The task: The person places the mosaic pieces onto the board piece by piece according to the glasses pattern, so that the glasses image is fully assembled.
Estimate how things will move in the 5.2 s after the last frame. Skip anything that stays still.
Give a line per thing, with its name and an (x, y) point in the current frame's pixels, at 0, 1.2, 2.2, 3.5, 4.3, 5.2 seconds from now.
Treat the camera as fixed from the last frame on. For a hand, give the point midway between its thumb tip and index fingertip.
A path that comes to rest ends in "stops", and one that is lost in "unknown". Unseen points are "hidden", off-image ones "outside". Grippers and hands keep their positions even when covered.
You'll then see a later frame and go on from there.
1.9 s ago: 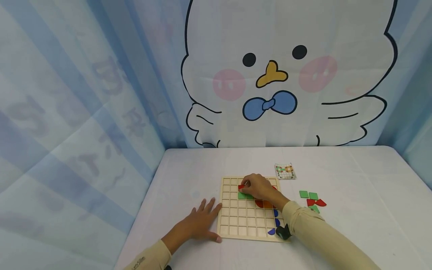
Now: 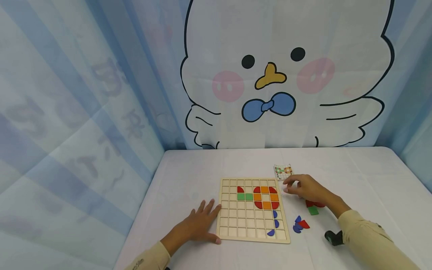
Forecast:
green square tile: hidden (303, 195) (283, 192) (250, 189) (237, 188) (232, 189)
right hand: (283, 187) (300, 196) (280, 191) (250, 189) (237, 188) (233, 190)

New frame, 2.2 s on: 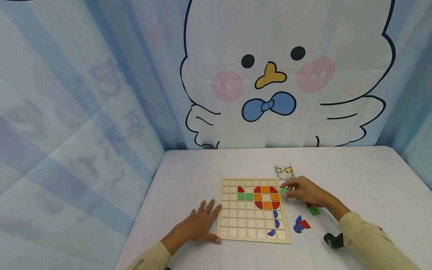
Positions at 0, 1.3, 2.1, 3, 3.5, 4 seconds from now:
green square tile: (283, 192) (250, 189) (237, 188) (233, 189) stops
right hand: (281, 191) (250, 189) (237, 188) (234, 190) (234, 190) (240, 186)

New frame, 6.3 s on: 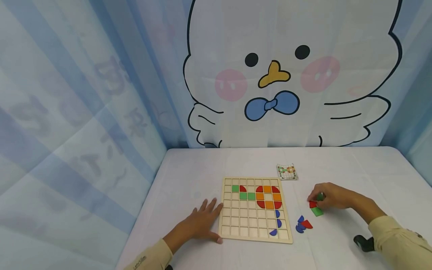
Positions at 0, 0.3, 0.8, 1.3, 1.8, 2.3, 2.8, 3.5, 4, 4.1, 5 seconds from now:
red quarter-circle tile: (313, 204) (312, 204) (312, 202) (312, 201) (299, 193) (275, 189) (255, 186) (237, 185) (230, 186) stops
right hand: (311, 204) (311, 203) (312, 202) (311, 203) (294, 195) (272, 191) (254, 187) (237, 186) (229, 187) stops

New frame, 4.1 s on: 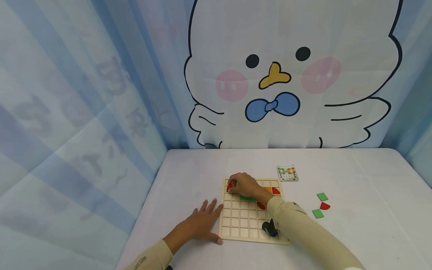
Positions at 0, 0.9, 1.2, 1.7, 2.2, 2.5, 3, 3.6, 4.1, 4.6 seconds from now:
green square tile: (322, 197) (322, 197) (322, 197) (322, 197) (322, 197) (322, 196) (321, 196) (322, 196) (316, 192) (284, 189)
right hand: (230, 188) (230, 189) (236, 187) (274, 183) (313, 193) (320, 195) (319, 196) (320, 196) (313, 192) (283, 189)

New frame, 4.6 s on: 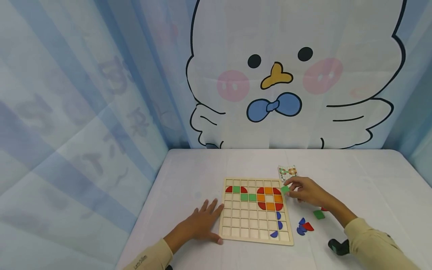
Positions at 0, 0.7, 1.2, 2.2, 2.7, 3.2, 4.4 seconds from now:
green square tile: (285, 190) (248, 192) (234, 194) (228, 196) stops
right hand: (284, 189) (250, 191) (237, 195) (231, 196) (232, 195) (268, 192) (322, 206)

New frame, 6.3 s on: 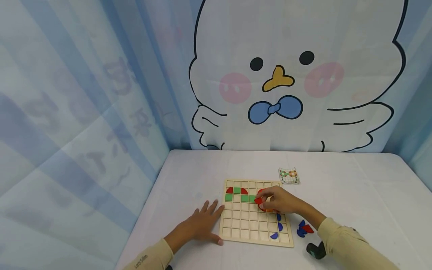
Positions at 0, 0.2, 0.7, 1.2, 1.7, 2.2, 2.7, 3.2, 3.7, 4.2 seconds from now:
red quarter-circle tile: (259, 201) (250, 200) (236, 202) (230, 204) stops
right hand: (259, 201) (252, 201) (237, 202) (231, 205) (230, 205) (231, 205) (242, 201) (284, 203) (313, 212) (315, 216)

